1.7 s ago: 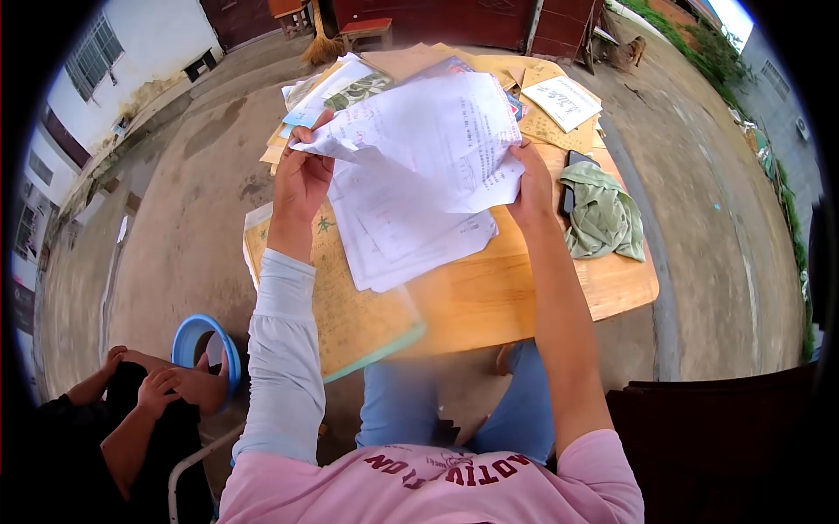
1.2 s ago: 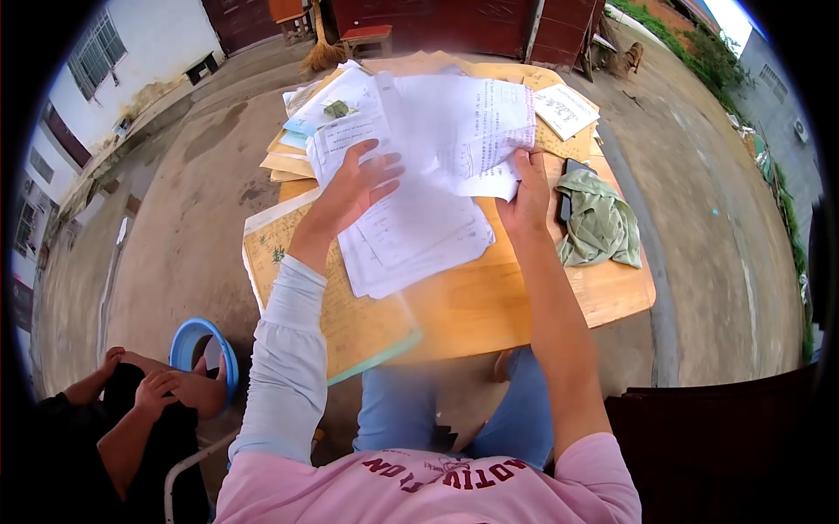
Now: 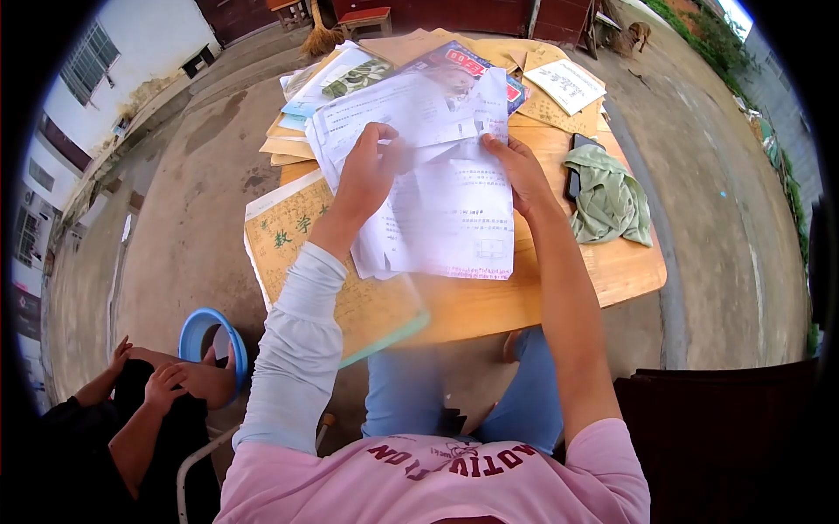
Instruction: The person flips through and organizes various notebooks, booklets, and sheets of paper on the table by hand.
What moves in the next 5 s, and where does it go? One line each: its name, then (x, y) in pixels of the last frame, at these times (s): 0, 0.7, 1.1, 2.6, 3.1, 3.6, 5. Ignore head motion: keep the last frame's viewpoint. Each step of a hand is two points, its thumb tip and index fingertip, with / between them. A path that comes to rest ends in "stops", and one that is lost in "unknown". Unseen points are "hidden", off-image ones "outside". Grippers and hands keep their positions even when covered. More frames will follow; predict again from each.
creased white worksheet with red writing: (448, 177) (418, 172) (424, 170) hidden hidden (451, 245) (464, 152)
left hand: (404, 152)/(392, 131) (356, 126)/(360, 149) (353, 122)/(364, 132) unknown

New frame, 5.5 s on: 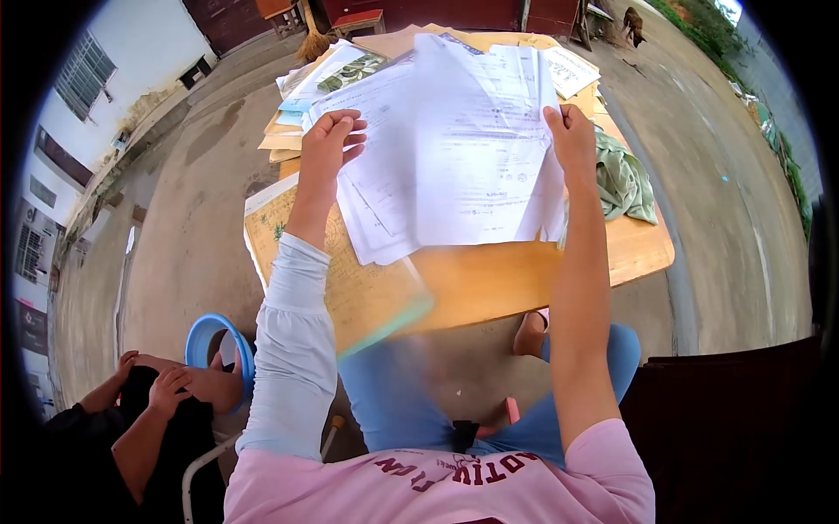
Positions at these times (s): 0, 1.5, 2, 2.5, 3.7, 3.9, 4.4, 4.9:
creased white worksheet with red writing: (482, 144) (520, 186) stops
folded white test paper with handwriting: (383, 164) (411, 145) (378, 74) (374, 138) (436, 147) (457, 104) (497, 161) (477, 169)
left hand: (348, 118)/(359, 115) (355, 117)/(351, 111) (284, 107)/(292, 102) (274, 111)/(286, 117) (362, 114)/(372, 113) (361, 124)/(369, 109) (368, 120)/(384, 114) (372, 131)/(379, 111)
right hand: (547, 110)/(549, 118) (472, 125)/(467, 134) (501, 108)/(500, 137) (517, 131)/(438, 119) (509, 111)/(508, 102) (525, 111)/(526, 86) (603, 129)/(577, 130) (592, 131)/(563, 123)

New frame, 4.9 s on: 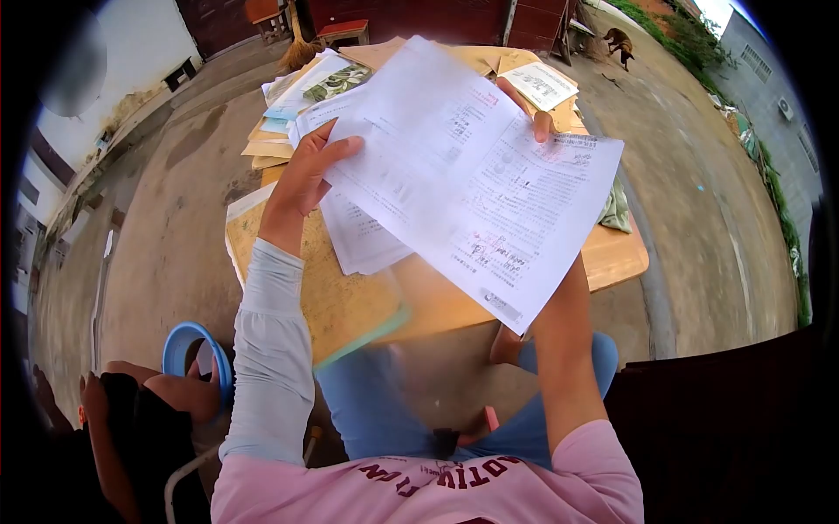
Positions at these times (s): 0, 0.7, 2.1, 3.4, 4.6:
folded white test paper with handwriting: (459, 179) (430, 176) (489, 177) (555, 146) (555, 146)
white sheet with dense printed text: (361, 238) (361, 238) (360, 166) (457, 179) (443, 162)
left hand: (358, 140)/(365, 121) (340, 141)/(340, 120) (301, 134)/(294, 140) (406, 174)/(406, 171) (375, 147)/(375, 160)
right hand: (569, 143)/(542, 136) (498, 135)/(489, 124) (473, 186)/(479, 155) (495, 138)/(487, 138) (500, 127)/(490, 125)

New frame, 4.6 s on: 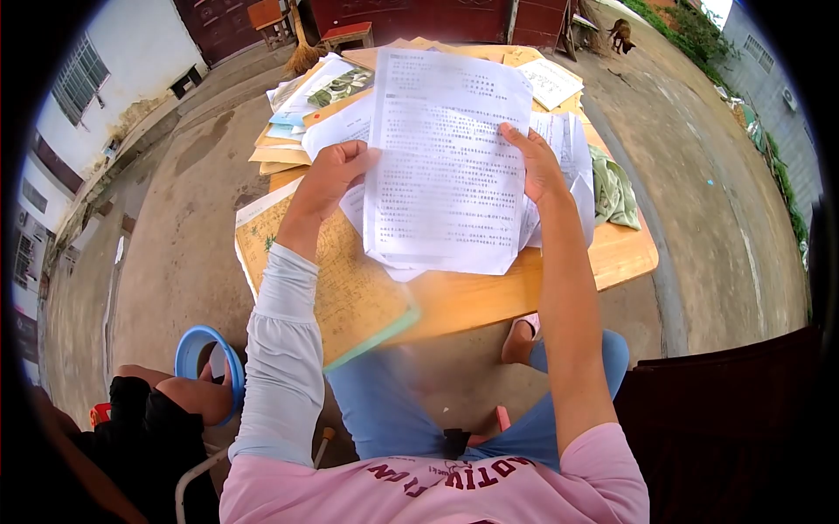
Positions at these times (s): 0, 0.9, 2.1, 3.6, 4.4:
left hand: (379, 151)/(379, 163) (375, 146)/(367, 141) (371, 146)/(363, 146) (366, 141)/(361, 141) (371, 133)/(375, 130)

